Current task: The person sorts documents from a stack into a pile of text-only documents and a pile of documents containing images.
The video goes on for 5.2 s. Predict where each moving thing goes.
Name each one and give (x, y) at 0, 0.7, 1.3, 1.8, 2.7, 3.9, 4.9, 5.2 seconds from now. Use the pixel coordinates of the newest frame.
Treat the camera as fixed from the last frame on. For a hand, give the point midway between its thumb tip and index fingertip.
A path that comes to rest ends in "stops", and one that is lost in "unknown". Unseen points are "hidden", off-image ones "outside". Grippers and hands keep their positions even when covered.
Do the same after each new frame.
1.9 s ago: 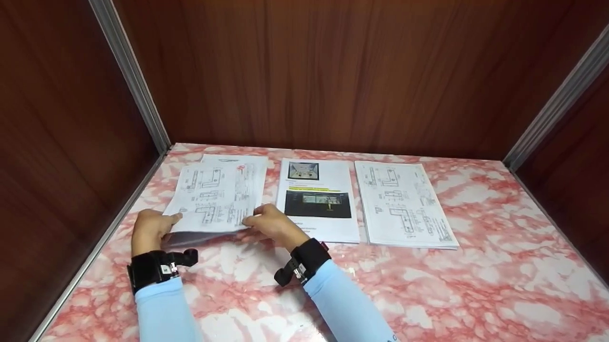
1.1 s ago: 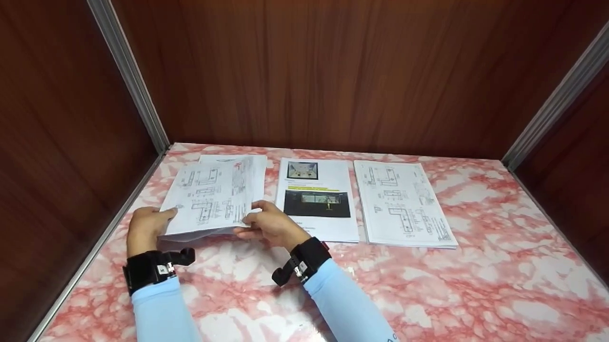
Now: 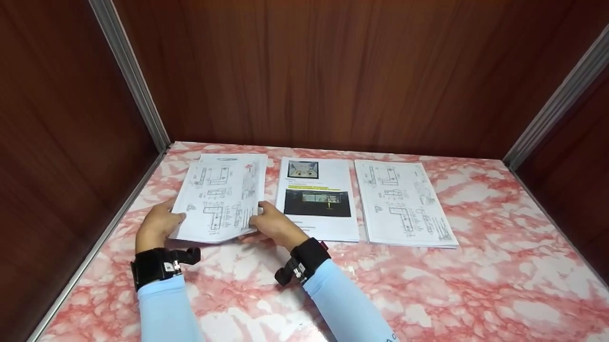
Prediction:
technical drawing sheet with red stamp: (219, 197) (221, 192) (254, 177) (296, 170) (401, 173) (407, 196) (404, 201) (403, 201)
left hand: (188, 203) (188, 201) (220, 184) (264, 178) (365, 183) (378, 203) (379, 208) (378, 210)
right hand: (254, 212) (259, 209) (287, 184) (329, 178) (435, 178) (445, 199) (451, 207) (449, 212)

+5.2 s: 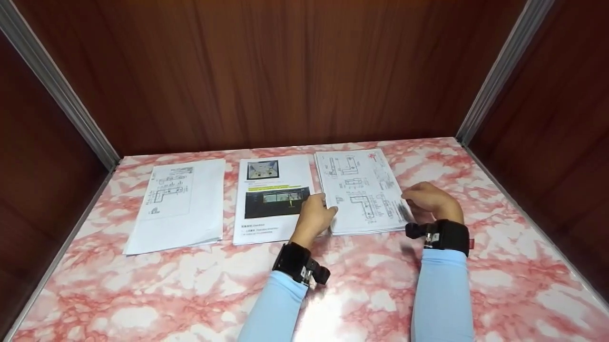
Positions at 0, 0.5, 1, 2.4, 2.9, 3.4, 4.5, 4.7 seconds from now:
sheet with small technical drawing: (180, 204) (180, 204) (180, 204) (180, 204) (180, 204) (174, 205) (168, 204) (167, 204)
left hand: (338, 202) (337, 201) (337, 199) (152, 211) (145, 228) (144, 228) (141, 224) (141, 223)
right hand: (406, 194) (406, 196) (406, 195) (229, 204) (221, 214) (222, 211) (217, 215) (217, 215)

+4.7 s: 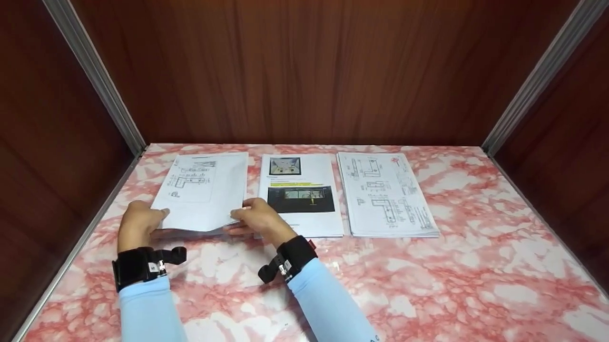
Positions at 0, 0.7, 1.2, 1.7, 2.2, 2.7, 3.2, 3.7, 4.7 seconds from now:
sheet with small technical drawing: (202, 192) (206, 183) (219, 181) (237, 170) (247, 168) (310, 163) (366, 169) (391, 175) (390, 192)
left hand: (167, 209) (177, 198) (192, 193) (204, 180) (216, 173) (280, 165) (329, 168) (358, 187) (367, 200)
right hand: (240, 207) (247, 203) (257, 186) (277, 177) (291, 174) (352, 166) (398, 170) (427, 180) (426, 191)

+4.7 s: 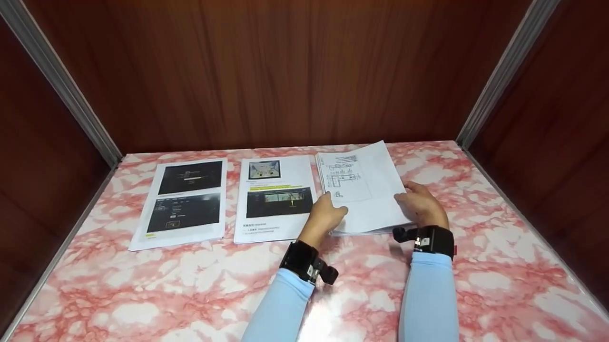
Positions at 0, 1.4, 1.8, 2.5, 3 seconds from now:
left hand: (344, 199) (341, 198) (343, 197) (339, 180) unknown
right hand: (402, 187) (405, 184) (406, 183) (406, 152) unknown

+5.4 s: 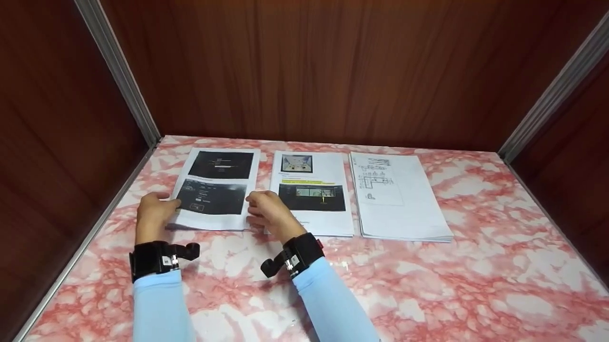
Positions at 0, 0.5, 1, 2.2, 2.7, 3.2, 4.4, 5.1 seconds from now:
sheet with two dark screenshots: (216, 185) (216, 185) (224, 181) (230, 199) (242, 175) (293, 167) (309, 188) (310, 190)
left hand: (179, 195) (186, 192) (190, 194) (204, 202) (211, 179) (260, 172) (274, 186) (273, 189)
right hand: (254, 197) (247, 199) (251, 203) (270, 199) (286, 184) (333, 175) (349, 193) (352, 197)

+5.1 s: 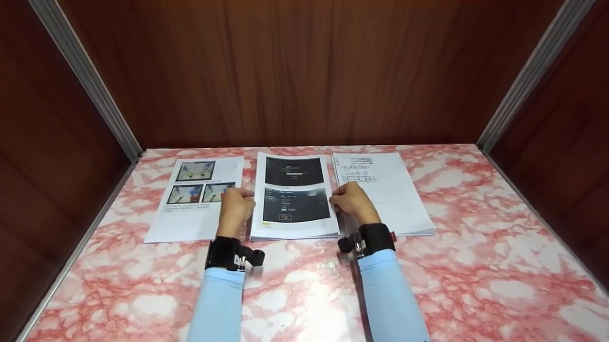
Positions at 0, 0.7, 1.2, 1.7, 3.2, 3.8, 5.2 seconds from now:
sheet with three color photos: (196, 197) (196, 197) (196, 197) (196, 197) (196, 197) (195, 198) (204, 210)
left hand: (257, 195) (256, 198) (256, 199) (256, 195) (155, 200) (158, 220) (173, 224)
right hand: (336, 197) (341, 199) (339, 200) (339, 195) (237, 191) (231, 203) (250, 211)

